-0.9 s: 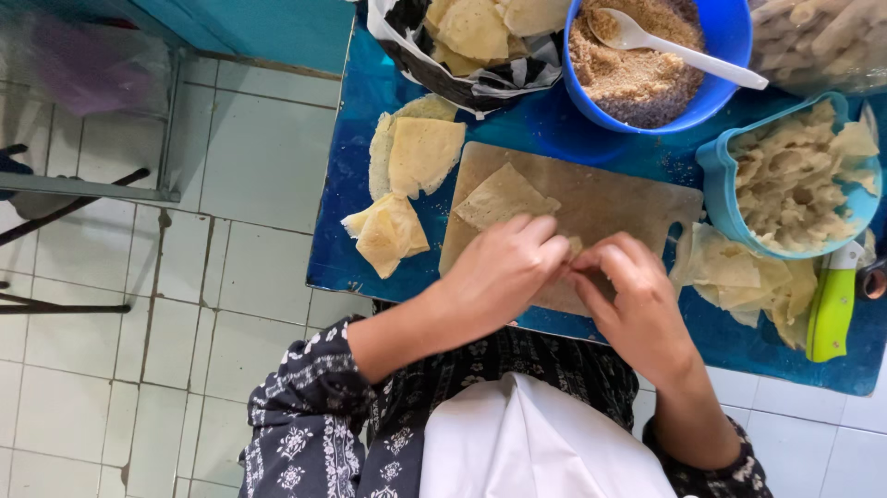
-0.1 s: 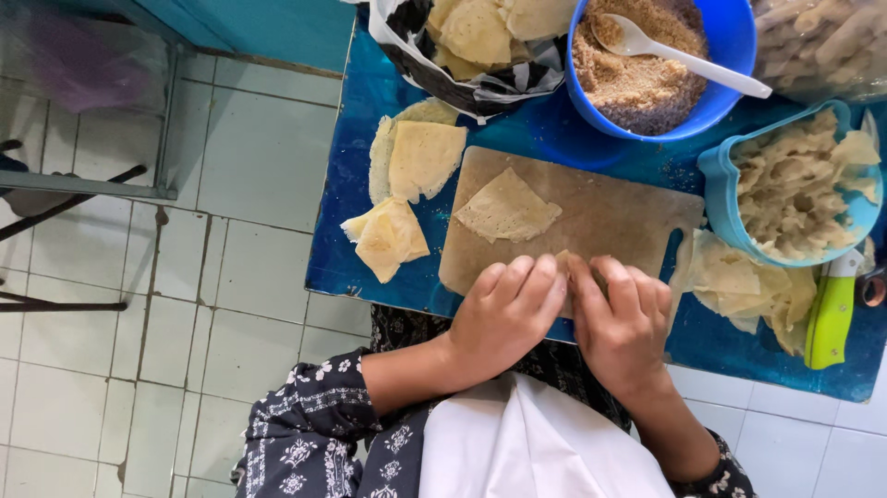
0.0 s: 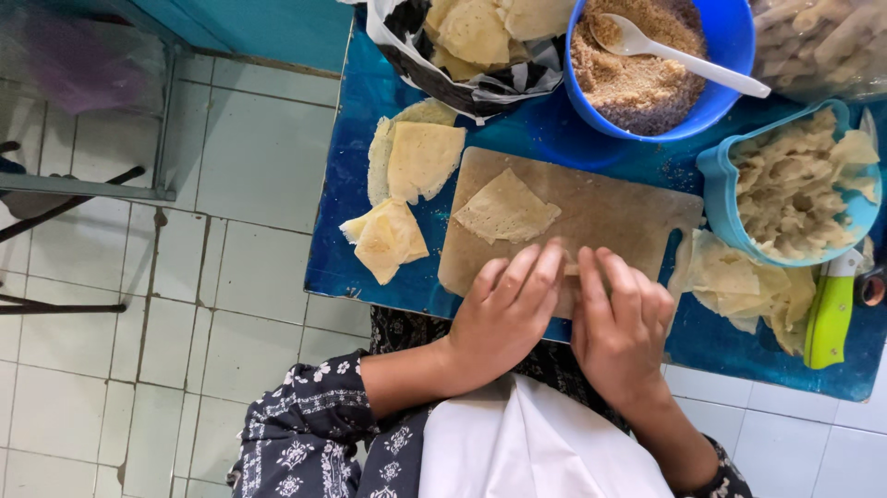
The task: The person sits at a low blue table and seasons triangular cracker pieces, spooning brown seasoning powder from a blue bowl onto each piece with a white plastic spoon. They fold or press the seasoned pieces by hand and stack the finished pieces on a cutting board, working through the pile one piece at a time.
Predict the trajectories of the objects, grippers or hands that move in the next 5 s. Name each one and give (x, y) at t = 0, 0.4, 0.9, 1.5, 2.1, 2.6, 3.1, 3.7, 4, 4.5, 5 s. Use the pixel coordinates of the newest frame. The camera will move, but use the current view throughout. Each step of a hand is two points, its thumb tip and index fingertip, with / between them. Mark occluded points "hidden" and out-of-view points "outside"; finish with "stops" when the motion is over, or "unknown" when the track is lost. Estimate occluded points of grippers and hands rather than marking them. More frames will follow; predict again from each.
white plastic spoon: (679, 57) (679, 57) (679, 57) (676, 59) (709, 40) (648, 259) (640, 277) (676, 46) (667, 68) stops
triangular pale pastry wrapper: (506, 209) (506, 209) (515, 206) (540, 214) (608, 244) (580, 242) (586, 245) (599, 247) (584, 236) stops
small rolled pastry wrapper: (571, 268) (567, 245) hidden hidden hidden hidden hidden hidden hidden hidden hidden
left hand: (546, 292)/(555, 260) (522, 230)/(509, 174) (492, 207)/(482, 184) (523, 208)/(530, 183) (579, 222)/(583, 187) (540, 238)/(545, 199) (543, 240)/(553, 197) (564, 248)/(575, 217) (566, 252)/(565, 237) (564, 255)/(565, 213) (566, 251)/(568, 235)
right hand: (583, 292)/(584, 256) (574, 260)/(581, 229) (886, 21)/outside (723, 81)/(741, 68) (774, 32)/(735, 40) (701, 267)/(672, 267) (685, 296)/(673, 292) (742, 54)/(750, 42) (605, 261)/(625, 254) (590, 249)/(606, 229) (595, 257)/(600, 243)

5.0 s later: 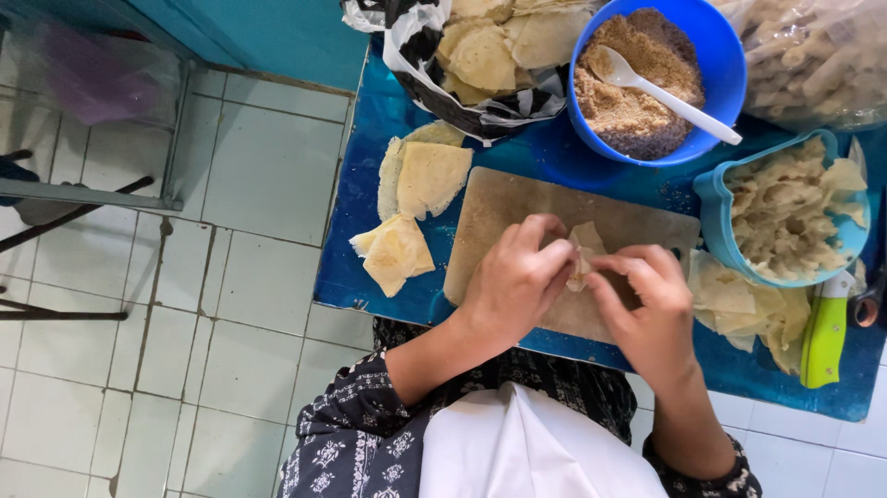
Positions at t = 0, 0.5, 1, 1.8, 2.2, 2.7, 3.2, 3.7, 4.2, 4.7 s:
left hand: (567, 268)/(569, 253) (564, 266)/(576, 241) (557, 287)/(563, 269) (557, 273)/(568, 259) (557, 271)/(551, 261) (548, 256)/(556, 245) (566, 278)/(565, 264) (560, 267)/(556, 259) (554, 278)/(572, 261) (551, 263)/(565, 243)
right hand: (595, 275)/(600, 262) (588, 279)/(584, 266) (588, 271)/(593, 264) (579, 276)/(585, 259) (579, 282)/(582, 271) (576, 277)/(582, 264) (575, 279)/(582, 263) (574, 283)/(580, 267) (579, 278)/(582, 263) (574, 273)/(581, 256)

